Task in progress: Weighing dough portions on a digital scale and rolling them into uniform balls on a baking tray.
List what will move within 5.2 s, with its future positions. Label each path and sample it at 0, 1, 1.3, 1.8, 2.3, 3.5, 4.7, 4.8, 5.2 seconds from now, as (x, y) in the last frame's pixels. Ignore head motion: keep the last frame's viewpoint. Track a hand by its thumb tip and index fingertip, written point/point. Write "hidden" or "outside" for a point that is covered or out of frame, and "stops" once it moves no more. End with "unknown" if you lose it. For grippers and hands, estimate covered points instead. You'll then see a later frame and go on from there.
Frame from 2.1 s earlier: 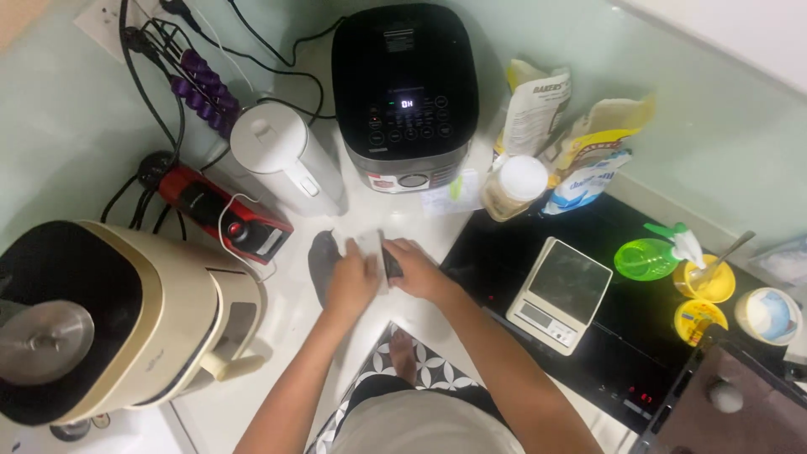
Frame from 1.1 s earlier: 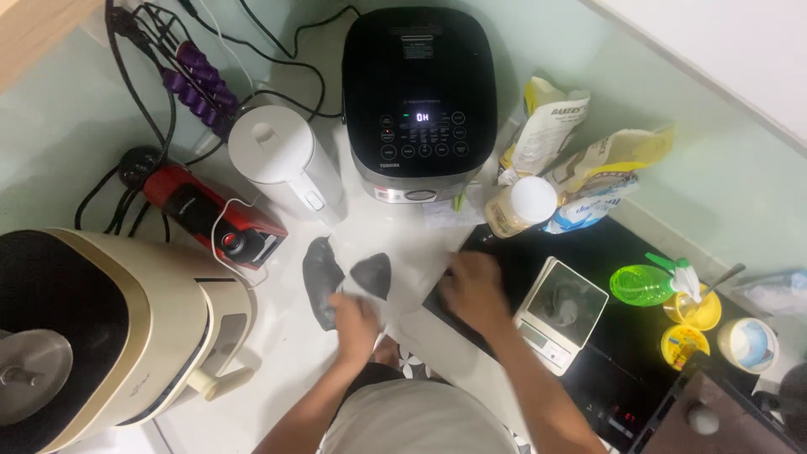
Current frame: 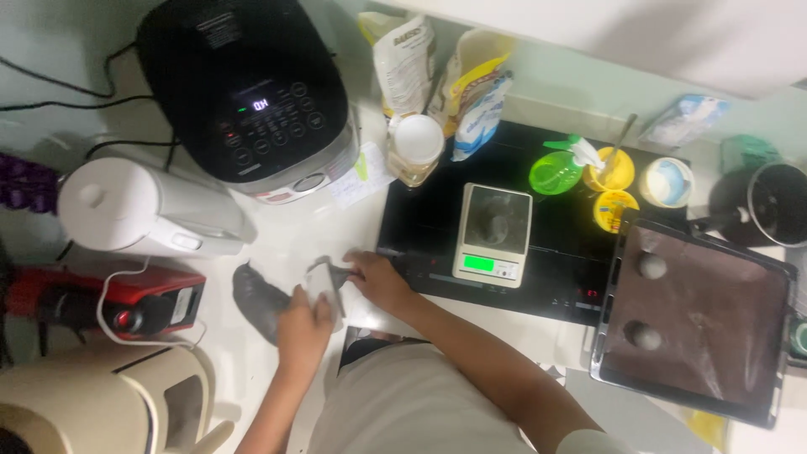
white dough scraper: (324, 288) (351, 283) (355, 284) (331, 284) (336, 293) stops
dark gray dough ball: (496, 226) (496, 226) (496, 226) (506, 227) (517, 229) (552, 341) (541, 359) (518, 336) (528, 352)
left hand: (324, 296)/(313, 289) (346, 297)/(338, 292) (354, 293)/(344, 290) (329, 284)/(300, 287) (512, 246)/(514, 220) (587, 351)/(597, 346) (571, 383)/(582, 383) (579, 381)/(590, 374) (576, 402)/(598, 394)
right hand: (349, 278)/(347, 266) (358, 281)/(352, 277) (360, 281)/(353, 276) (463, 229)/(462, 225) (534, 212)/(527, 223) (643, 257)/(501, 245) (638, 271)/(480, 261) (633, 274)/(481, 262) (617, 282)/(457, 286)

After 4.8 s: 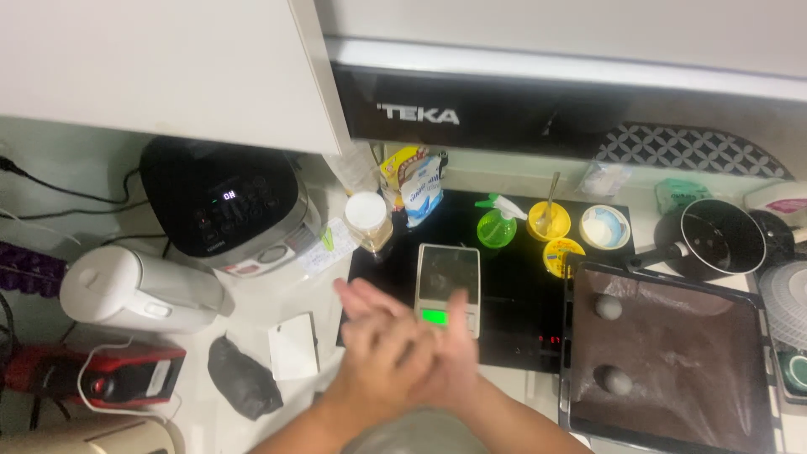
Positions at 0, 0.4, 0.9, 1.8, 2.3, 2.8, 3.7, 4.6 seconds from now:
dark gray dough ball: (401, 351) (410, 365) (401, 360) (411, 364) (401, 381) (393, 377) (479, 414) (762, 423)
left hand: (456, 388)/(455, 376) (456, 409)/(464, 395) (441, 388)/(435, 373) (440, 384)/(439, 366) (438, 398)/(429, 384) (436, 394)/(428, 383) (503, 433)/(505, 417) (796, 436)/(800, 422)
right hand: (469, 281)/(353, 284) (454, 288)/(336, 305) (433, 289)/(337, 300) (451, 285)/(348, 303) (421, 292)/(317, 307) (444, 297)/(328, 304) (553, 350)/(423, 318) outside/(692, 323)

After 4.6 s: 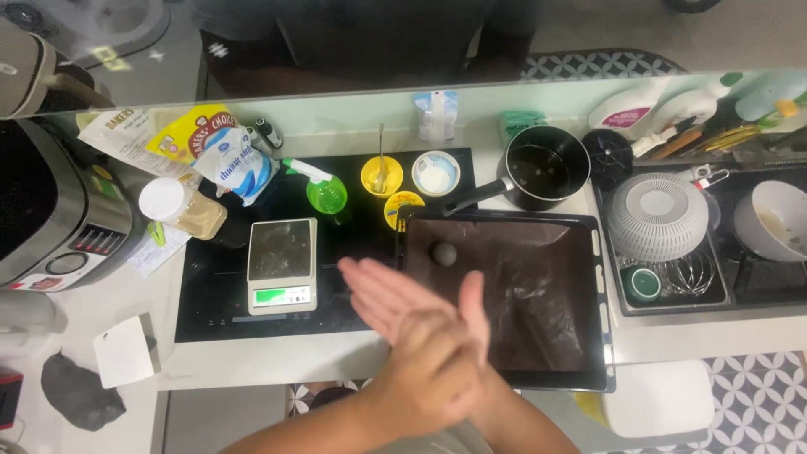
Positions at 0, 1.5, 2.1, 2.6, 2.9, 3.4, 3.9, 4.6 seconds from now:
dark gray dough ball: (438, 353) (486, 356) (485, 363) (468, 332) (468, 336) (454, 321) (486, 321) (551, 253)
left hand: (463, 360)/(454, 347) (514, 372)/(507, 360) (510, 378)/(506, 354) (528, 383)/(523, 361) (513, 360)/(507, 341) (505, 344)/(503, 326) (510, 348)/(511, 292) (556, 281)/(573, 261)
right hand: (481, 272)/(368, 265) (541, 267)/(415, 264) (533, 269)/(412, 270) (527, 264)/(407, 261) (531, 267)/(409, 264) (519, 264)/(411, 267) (537, 260)/(453, 259) (605, 347)/(560, 334)

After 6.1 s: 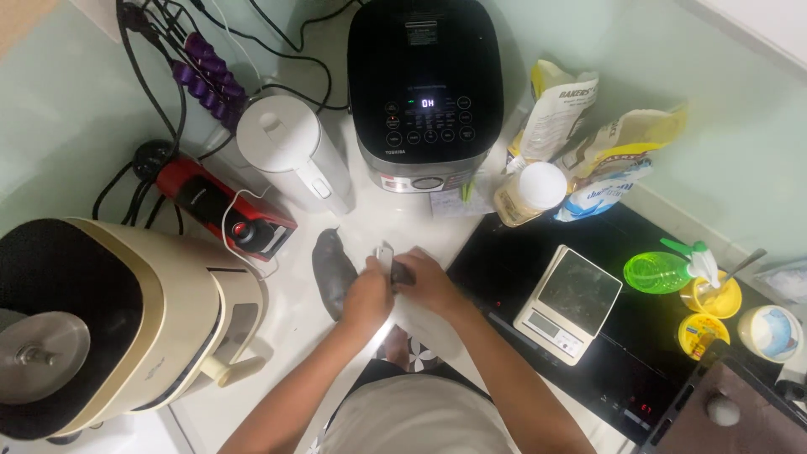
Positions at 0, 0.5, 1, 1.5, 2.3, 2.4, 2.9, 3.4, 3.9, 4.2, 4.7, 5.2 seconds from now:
white dough scraper: (383, 262) (367, 258) (380, 259) (404, 281) (415, 279) (413, 278) (484, 286) (598, 300) (403, 224) (379, 272) (406, 274) (417, 262)
dark gray dough ball: (402, 271) (524, 259) (569, 284) stops
left hand: (385, 280)/(372, 265) (375, 271)/(360, 275) (391, 274)/(380, 271) (393, 291)/(377, 291) (407, 288)/(394, 280) (406, 290)/(394, 283) (477, 295)/(467, 276) (583, 315)/(589, 302) (405, 229)/(391, 223) (381, 278)/(365, 280) (405, 283)/(392, 281) (418, 274)/(403, 267)
right hand: (397, 287)/(395, 258) (513, 276)/(528, 239) (402, 272)/(409, 248) (416, 277)/(420, 260) (424, 280)/(426, 276) (425, 279)/(426, 275) (555, 300)/(580, 288) (591, 315)/(601, 311) (432, 281)/(428, 269) (405, 287)/(408, 243) (418, 276)/(424, 268) (437, 274)/(439, 269)

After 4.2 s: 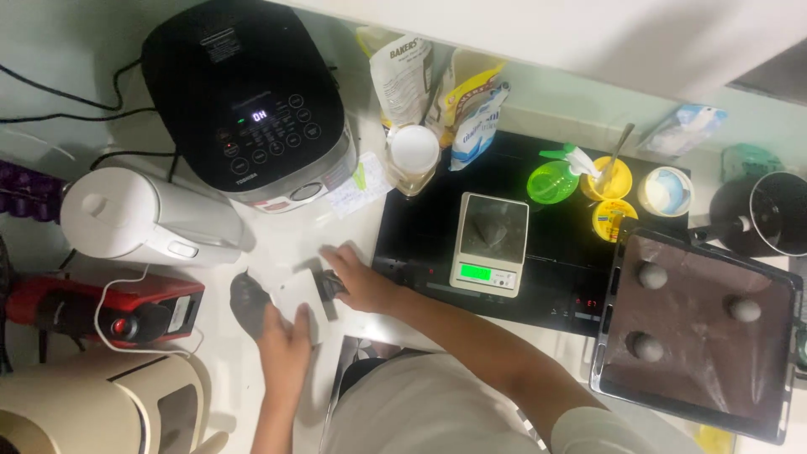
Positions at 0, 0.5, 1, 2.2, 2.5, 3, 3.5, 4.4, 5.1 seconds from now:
white dough scraper: (300, 300) (331, 289) (342, 270) (333, 283) stops
dark gray dough ball: (490, 230) (490, 230) (490, 230) (474, 294) (435, 347) (425, 349) (570, 391) (600, 408) (581, 386)
left hand: (304, 306)/(290, 314) (333, 298)/(320, 301) (346, 283)/(329, 282) (525, 328)/(527, 298) (470, 390)/(466, 364) (464, 415)/(467, 399) (620, 441)/(624, 436) outside (694, 453)/(708, 446)
right hand: (338, 300)/(321, 258) (349, 283)/(351, 273) (364, 273)/(364, 268) (516, 237)/(424, 230) (451, 281)/(342, 291) (485, 318)/(378, 328) (735, 352)/(579, 324) (800, 381)/(640, 344) (770, 382)/(599, 356)

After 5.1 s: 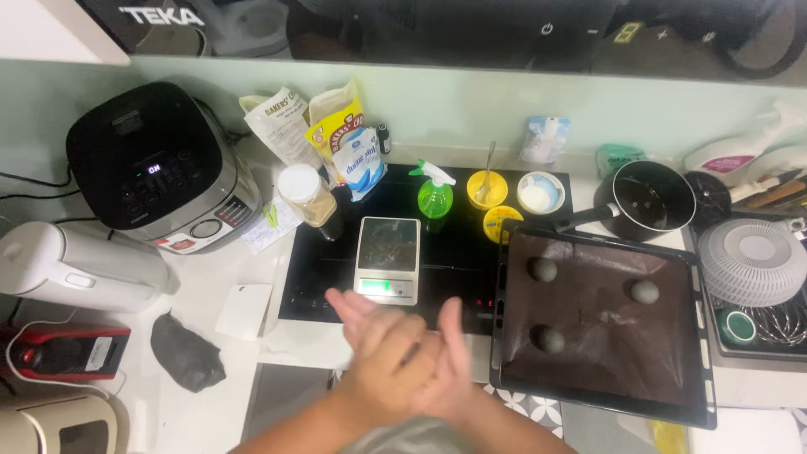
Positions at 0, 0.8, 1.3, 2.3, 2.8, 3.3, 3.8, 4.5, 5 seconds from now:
dark gray dough ball: (409, 353) (412, 367) (426, 380) (409, 339) (422, 358) (429, 363) (410, 331) (431, 347) (426, 334)
left hand: (452, 377)/(446, 361) (441, 381)/(444, 367) (456, 400)/(451, 385) (456, 391)/(453, 371) (451, 379)/(448, 350) (459, 388)/(456, 373) (451, 350)/(446, 338) (462, 363)/(456, 348) (470, 370)/(466, 345)
right hand: (471, 291)/(351, 295) (484, 288)/(365, 285) (478, 285)/(360, 283) (472, 280)/(360, 279) (488, 280)/(372, 274) (475, 277)/(360, 275) (470, 273)/(355, 278) (487, 261)/(376, 257) (475, 258)/(361, 262)

